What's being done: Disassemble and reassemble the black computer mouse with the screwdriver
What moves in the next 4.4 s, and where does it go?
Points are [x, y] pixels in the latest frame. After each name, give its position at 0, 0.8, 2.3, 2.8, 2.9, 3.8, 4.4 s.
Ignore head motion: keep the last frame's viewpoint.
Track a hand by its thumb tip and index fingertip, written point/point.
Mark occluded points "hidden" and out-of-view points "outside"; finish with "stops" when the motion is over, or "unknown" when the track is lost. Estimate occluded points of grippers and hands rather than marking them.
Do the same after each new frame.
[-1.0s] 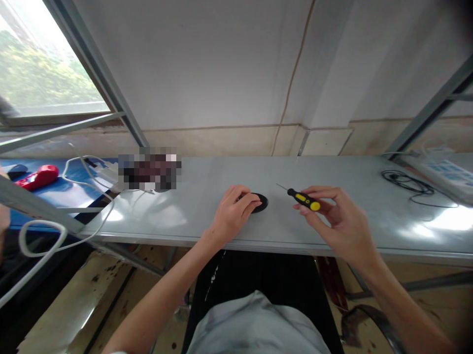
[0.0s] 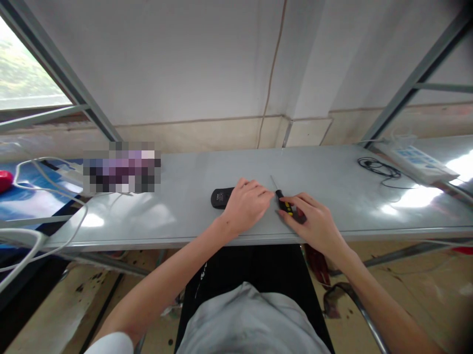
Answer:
left hand: [268, 198]/[270, 198] [273, 200]/[269, 203] [234, 209]/[227, 189] [232, 209]/[227, 189] [234, 209]/[228, 189] [226, 204]/[230, 187] [226, 204]/[225, 184]
right hand: [282, 210]/[281, 203] [282, 210]/[282, 201] [237, 201]/[239, 189] [244, 204]/[244, 193] [244, 204]/[244, 189] stops

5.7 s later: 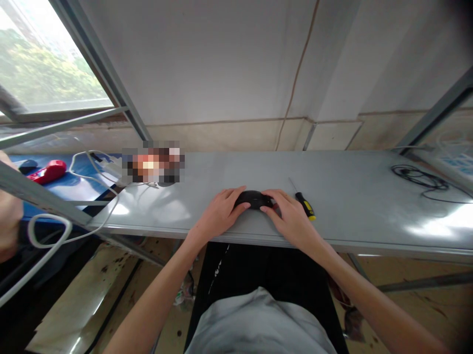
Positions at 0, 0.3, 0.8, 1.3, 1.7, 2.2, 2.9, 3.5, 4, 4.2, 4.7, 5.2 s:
black mouse top shell: [253, 198] [253, 202] [253, 203] [253, 203] [253, 203] [253, 204] [268, 175] [278, 181] stops
left hand: [248, 203]/[248, 188] [249, 210]/[248, 189] [248, 214]/[245, 191] [249, 216]/[248, 195] [248, 216]/[246, 194] [250, 217]/[245, 197] [263, 183]/[258, 165] [268, 181]/[272, 177] [269, 181]/[276, 178] [263, 184]/[269, 173] [164, 184]/[147, 166] [196, 191]/[195, 176]
right hand: [264, 205]/[260, 197] [259, 209]/[256, 195] [261, 209]/[255, 197] [261, 209]/[255, 197] [261, 209]/[255, 198] [261, 209]/[255, 198] [272, 187]/[272, 177] [271, 185]/[276, 178] [274, 182]/[280, 179] [275, 180]/[281, 175] [259, 200]/[258, 193] [255, 204]/[251, 200]

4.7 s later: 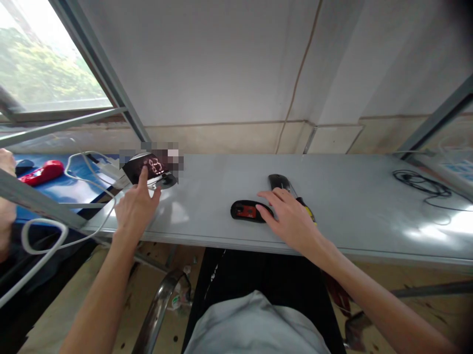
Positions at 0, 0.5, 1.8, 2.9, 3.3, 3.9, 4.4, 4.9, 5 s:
red and green mouse circuit board: [248, 211] [248, 211] [249, 209] [250, 203] stops
left hand: [161, 187]/[145, 168] [194, 195]/[193, 179] [242, 208]/[245, 202] [241, 208]/[247, 192] [241, 208]/[247, 194] [241, 201]/[244, 191] [240, 200]/[244, 195] [197, 184]/[196, 173] [174, 183]/[165, 166]
right hand: [259, 205]/[257, 197] [254, 209]/[250, 204] [259, 207]/[251, 203] [260, 207]/[253, 199] [260, 207]/[253, 199] [259, 202]/[255, 201] [257, 203]/[255, 201] [259, 205]/[258, 210] [258, 205]/[258, 210]

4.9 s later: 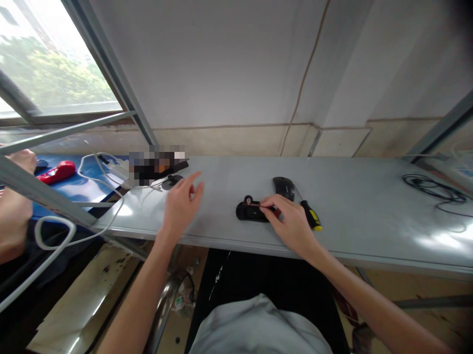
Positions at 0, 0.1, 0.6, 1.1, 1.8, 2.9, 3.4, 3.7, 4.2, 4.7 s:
left hand: [203, 185]/[201, 174] [180, 184]/[172, 167] [172, 188]/[161, 169] [183, 184]/[178, 168] [247, 212]/[250, 202] [243, 214]/[247, 204] stops
right hand: [264, 207]/[262, 212] [263, 207]/[262, 213] [263, 207]/[263, 211] [264, 207]/[263, 212] [259, 211]/[255, 213] stops

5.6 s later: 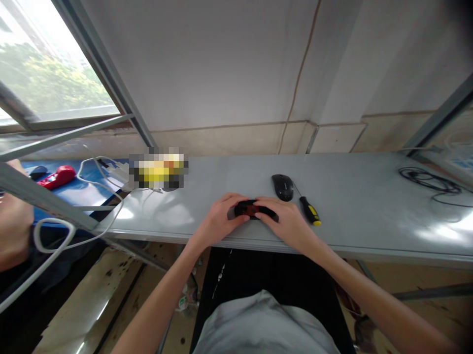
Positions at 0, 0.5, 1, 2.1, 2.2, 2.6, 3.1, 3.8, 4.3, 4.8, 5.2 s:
black mouse top shell: [282, 187] [282, 187] [282, 187] [271, 179] [270, 180] [267, 196] [258, 202] [255, 203] stops
left hand: [249, 216]/[252, 200] [249, 216]/[252, 200] [251, 218]/[252, 201] [262, 182]/[262, 174] [262, 184]/[260, 176] [261, 200]/[255, 192] [255, 211]/[252, 192] [233, 206]/[249, 188] [232, 193]/[241, 186] [241, 197]/[245, 191] [249, 218]/[249, 198]
right hand: [258, 210]/[251, 207] [258, 211]/[251, 208] [257, 212]/[250, 209] [273, 186]/[269, 173] [273, 187]/[267, 176] [264, 202]/[258, 189] [262, 209]/[255, 195] [259, 214]/[257, 195] [260, 214]/[256, 196] [260, 211]/[254, 195] [260, 212]/[253, 200]

